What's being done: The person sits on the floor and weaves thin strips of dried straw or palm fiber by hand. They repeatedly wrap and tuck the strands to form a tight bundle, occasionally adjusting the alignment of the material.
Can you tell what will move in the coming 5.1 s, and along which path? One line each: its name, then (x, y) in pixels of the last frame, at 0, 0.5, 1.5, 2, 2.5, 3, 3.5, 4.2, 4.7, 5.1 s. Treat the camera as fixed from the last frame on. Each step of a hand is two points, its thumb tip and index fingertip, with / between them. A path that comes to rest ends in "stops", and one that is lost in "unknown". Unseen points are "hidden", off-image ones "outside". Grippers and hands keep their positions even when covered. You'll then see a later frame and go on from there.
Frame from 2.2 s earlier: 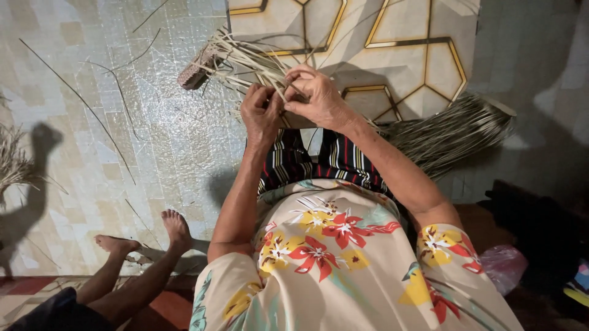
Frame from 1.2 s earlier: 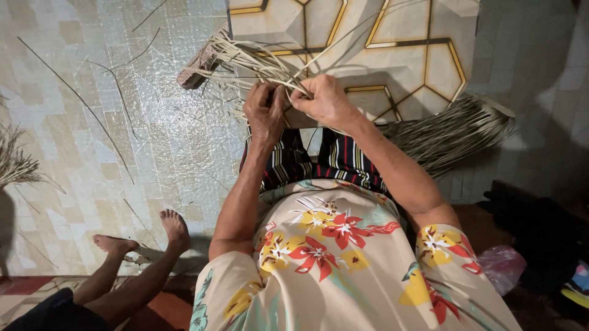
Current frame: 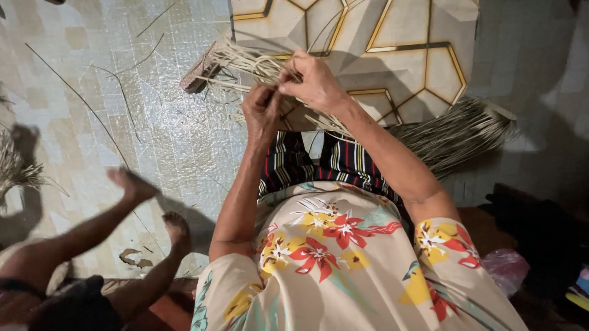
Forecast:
partly woven straw bundle: (274, 77) (284, 81) (275, 79) (277, 79) (282, 79) (283, 80) (288, 82) (281, 78) (281, 77) (286, 78)
left hand: (281, 89)/(281, 92) (284, 85)/(284, 88) (290, 89)/(284, 91) (283, 92)/(282, 98) (286, 88)/(284, 94) (286, 87)/(286, 90) (289, 87)/(288, 89) (291, 89)/(288, 93) (290, 86)/(286, 96) (292, 85)/(290, 91)
right hand: (282, 91)/(287, 87) (297, 95)/(302, 91) (286, 92)/(274, 93) (287, 86)/(302, 84) (289, 85)/(302, 90) (296, 97)/(301, 96) (300, 98)/(309, 98) (285, 91)/(284, 90) (290, 90)/(295, 87) (292, 99)/(294, 89)

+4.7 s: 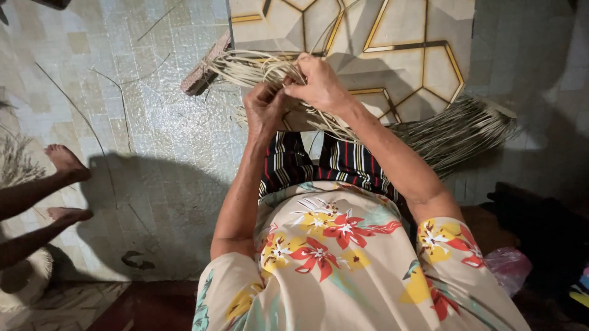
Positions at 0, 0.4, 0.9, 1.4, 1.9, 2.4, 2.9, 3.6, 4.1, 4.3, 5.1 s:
partly woven straw bundle: (278, 77) (283, 78) (279, 83) (289, 83) (277, 77) (288, 83) (290, 88) (309, 105) (311, 104) (299, 101) (287, 97)
left hand: (287, 86)/(284, 96) (290, 85)/(288, 91) (291, 86)/(285, 93) (288, 87)/(287, 89) (289, 90)/(287, 91) (284, 83)/(280, 100) (283, 90)/(280, 96) (288, 90)/(282, 95) (291, 91)/(286, 94) (290, 88)/(285, 91) (141, 13)/(148, 10)
right hand: (288, 90)/(292, 87) (289, 99)/(291, 89) (280, 106)/(295, 99) (296, 95)/(313, 102) (285, 92)/(283, 94) (294, 85)/(306, 83) (303, 104)/(311, 104) (399, 101)/(468, 68) (277, 166)/(277, 148) (294, 129)/(302, 94) (306, 112)/(302, 108)

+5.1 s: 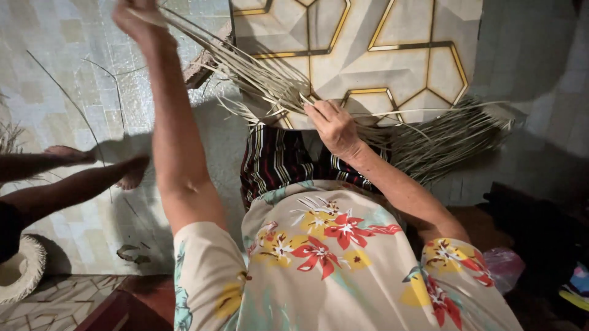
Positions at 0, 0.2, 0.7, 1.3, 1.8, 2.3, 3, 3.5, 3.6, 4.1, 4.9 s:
partly woven straw bundle: (290, 94) (290, 92) (289, 92) (282, 88) (280, 90) (286, 90) (293, 88) (303, 111) (306, 113) (314, 109) (353, 129)
left hand: (141, 4)/(149, 1) outside/(165, 17) (275, 93)/(275, 93) (277, 91)/(274, 93) (273, 90)/(273, 94) (278, 96)/(276, 95) (282, 86)/(279, 90) (305, 133)/(308, 90) (295, 129)/(295, 70) (318, 113)/(306, 97) (343, 166)/(328, 96)
right hand: (310, 110)/(305, 106) (310, 109)/(304, 103) (307, 109)/(304, 104) (291, 101)/(292, 74) (276, 105)/(272, 108) (296, 92)/(297, 93) (302, 116)/(306, 68) (314, 129)/(314, 118) (316, 132)/(313, 120) (315, 129)/(317, 117) (388, 102)/(349, 123)

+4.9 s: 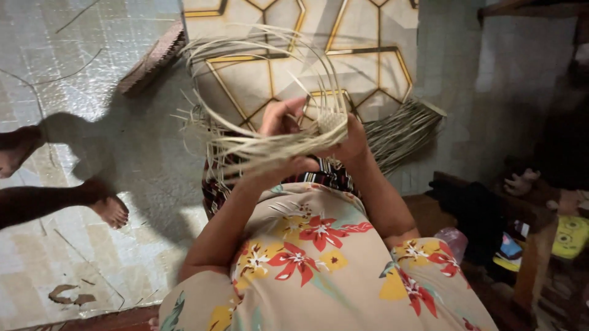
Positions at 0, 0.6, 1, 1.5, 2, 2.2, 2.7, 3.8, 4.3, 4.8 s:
partly woven straw bundle: (324, 131) (311, 124) (269, 129) (259, 136) (249, 134) (250, 134) (252, 131) (251, 116) (254, 117) (256, 123)
left hand: (320, 167)/(298, 98) (274, 137)/(272, 103) (254, 137)/(263, 80) (212, 79)/(219, 79) (219, 78)/(227, 78) (218, 78)/(227, 77) (216, 74)/(224, 74) (215, 62)/(222, 61) (219, 66)/(224, 66) (214, 67)/(223, 67)
right hand: (353, 104)/(318, 125) (332, 109)/(333, 130) (277, 140)/(288, 138) (281, 151)/(271, 122) (258, 145)/(250, 122) (274, 139)/(251, 112) (256, 149)/(254, 114) (243, 129)/(253, 103) (248, 141)/(254, 102) (274, 127)/(261, 116)

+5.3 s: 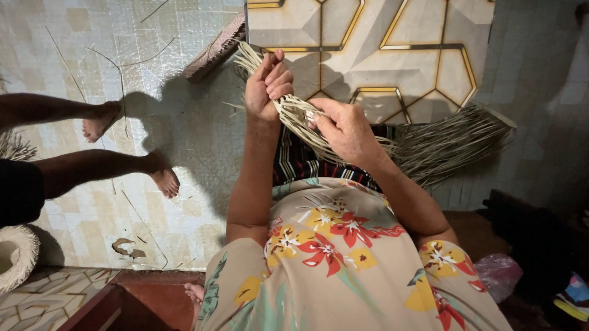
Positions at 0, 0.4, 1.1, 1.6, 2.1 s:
partly woven straw bundle: (298, 114) (298, 114) (324, 109) (343, 83) (343, 88)
left hand: (268, 55)/(280, 54) (267, 56)/(281, 54) outside/(282, 37) (307, 13)/(297, 12) (242, 180)/(278, 199)
right hand: (318, 117)/(303, 110) (316, 119)/(303, 109) (337, 138)/(335, 143) (341, 113)/(340, 121) (340, 113)/(332, 119)

